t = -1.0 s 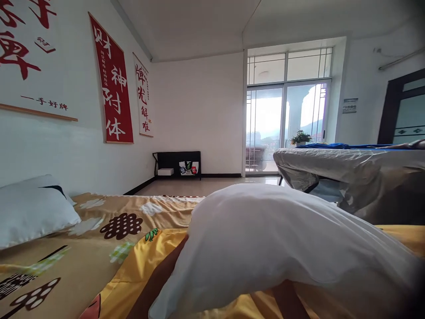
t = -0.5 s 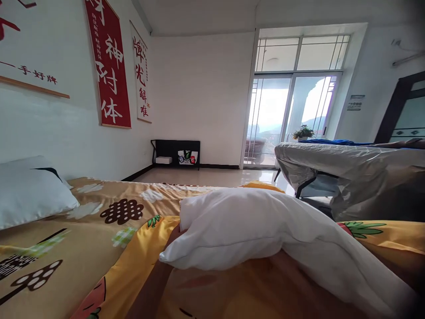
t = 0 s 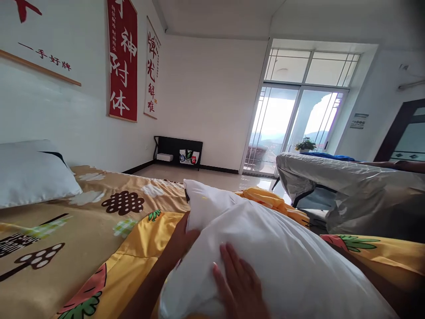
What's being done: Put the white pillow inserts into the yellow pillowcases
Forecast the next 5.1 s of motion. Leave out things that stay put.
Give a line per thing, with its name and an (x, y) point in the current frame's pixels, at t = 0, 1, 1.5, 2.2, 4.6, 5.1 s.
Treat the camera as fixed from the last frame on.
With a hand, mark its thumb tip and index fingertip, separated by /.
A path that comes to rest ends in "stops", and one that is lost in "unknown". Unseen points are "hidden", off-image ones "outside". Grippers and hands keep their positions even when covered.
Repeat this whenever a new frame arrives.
white pillow insert: (272, 257) (269, 269) (267, 268) (282, 282) hidden (276, 268)
yellow pineapple-print pillowcase: (136, 261) (136, 261) (136, 261) (136, 261) (153, 298) (156, 301)
left hand: (201, 232)/(203, 216) (188, 232)/(191, 213) (184, 231)/(190, 210) (201, 254)/(218, 233) (172, 228)/(171, 230) (178, 228)/(176, 233)
right hand: (216, 301)/(213, 267) outside/(190, 314) outside/(198, 262) (236, 220)/(228, 208) unknown

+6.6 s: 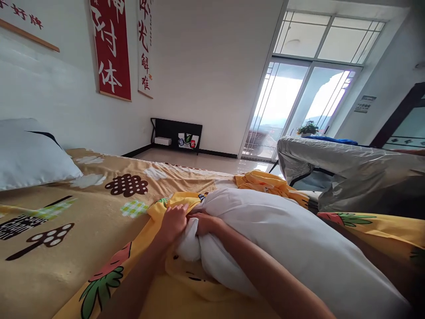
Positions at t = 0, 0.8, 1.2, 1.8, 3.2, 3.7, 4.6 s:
white pillow insert: (288, 245) (303, 247) (299, 247) (312, 259) (298, 261) (297, 260) (289, 252)
yellow pineapple-print pillowcase: (173, 279) (183, 288) (196, 303) (190, 318) outside (196, 306) (197, 283)
left hand: (183, 214)/(187, 213) (185, 252)/(188, 252) (194, 280)/(188, 277) (208, 269)/(193, 285) (231, 251)/(220, 267) (192, 304)/(195, 284) (213, 304)/(219, 307)

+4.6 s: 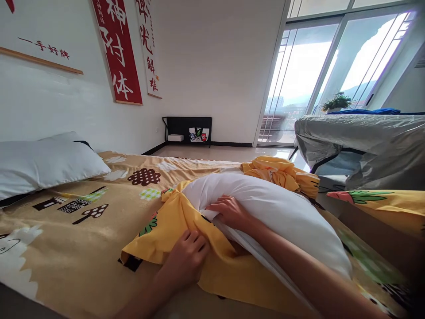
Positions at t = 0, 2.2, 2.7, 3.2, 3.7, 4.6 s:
white pillow insert: (272, 222) (275, 203) stops
yellow pineapple-print pillowcase: (189, 239) (210, 240) (223, 224) (206, 211) (211, 208) (210, 209)
right hand: (218, 213)/(208, 213) (255, 225)/(271, 232) (207, 176)/(205, 180) (200, 181)/(202, 190) (210, 186)/(207, 187) (215, 186)/(217, 194)

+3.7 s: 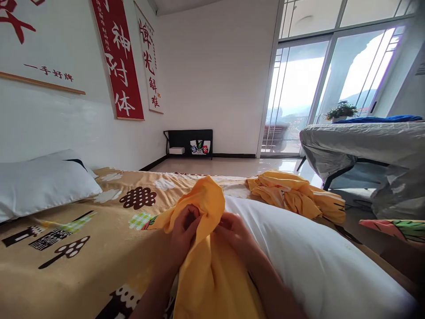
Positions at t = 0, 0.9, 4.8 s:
yellow pineapple-print pillowcase: (209, 261) (208, 262) (189, 289)
left hand: (203, 216)/(196, 222) (209, 227)/(203, 239) (161, 216)/(163, 211)
right hand: (207, 225)/(204, 225) (214, 223)/(217, 234) (170, 214)/(156, 212)

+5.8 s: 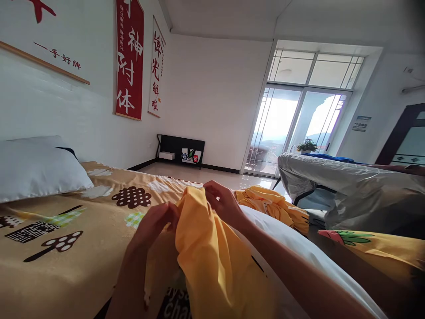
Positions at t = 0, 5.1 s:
white pillow insert: (299, 253) (310, 256)
yellow pineapple-print pillowcase: (216, 257) (169, 257)
left hand: (172, 206)/(176, 221) (83, 274)/(90, 267)
right hand: (202, 192)/(203, 195) (274, 182)/(271, 184)

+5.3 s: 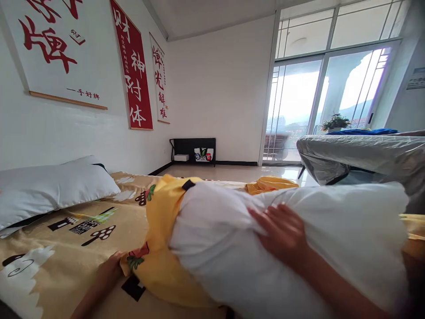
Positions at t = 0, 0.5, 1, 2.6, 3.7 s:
white pillow insert: (286, 244) (284, 255) (292, 263) hidden (288, 249)
yellow pineapple-print pillowcase: (163, 239) (154, 278) (151, 272) (166, 223) (178, 229)
left hand: (126, 260)/(129, 260) (168, 214)/(166, 199) (169, 218)/(169, 212) (210, 209)/(212, 207) (215, 209)/(213, 216)
right hand: (256, 220)/(247, 209) (241, 277)/(237, 243) (179, 232)/(183, 203) unknown

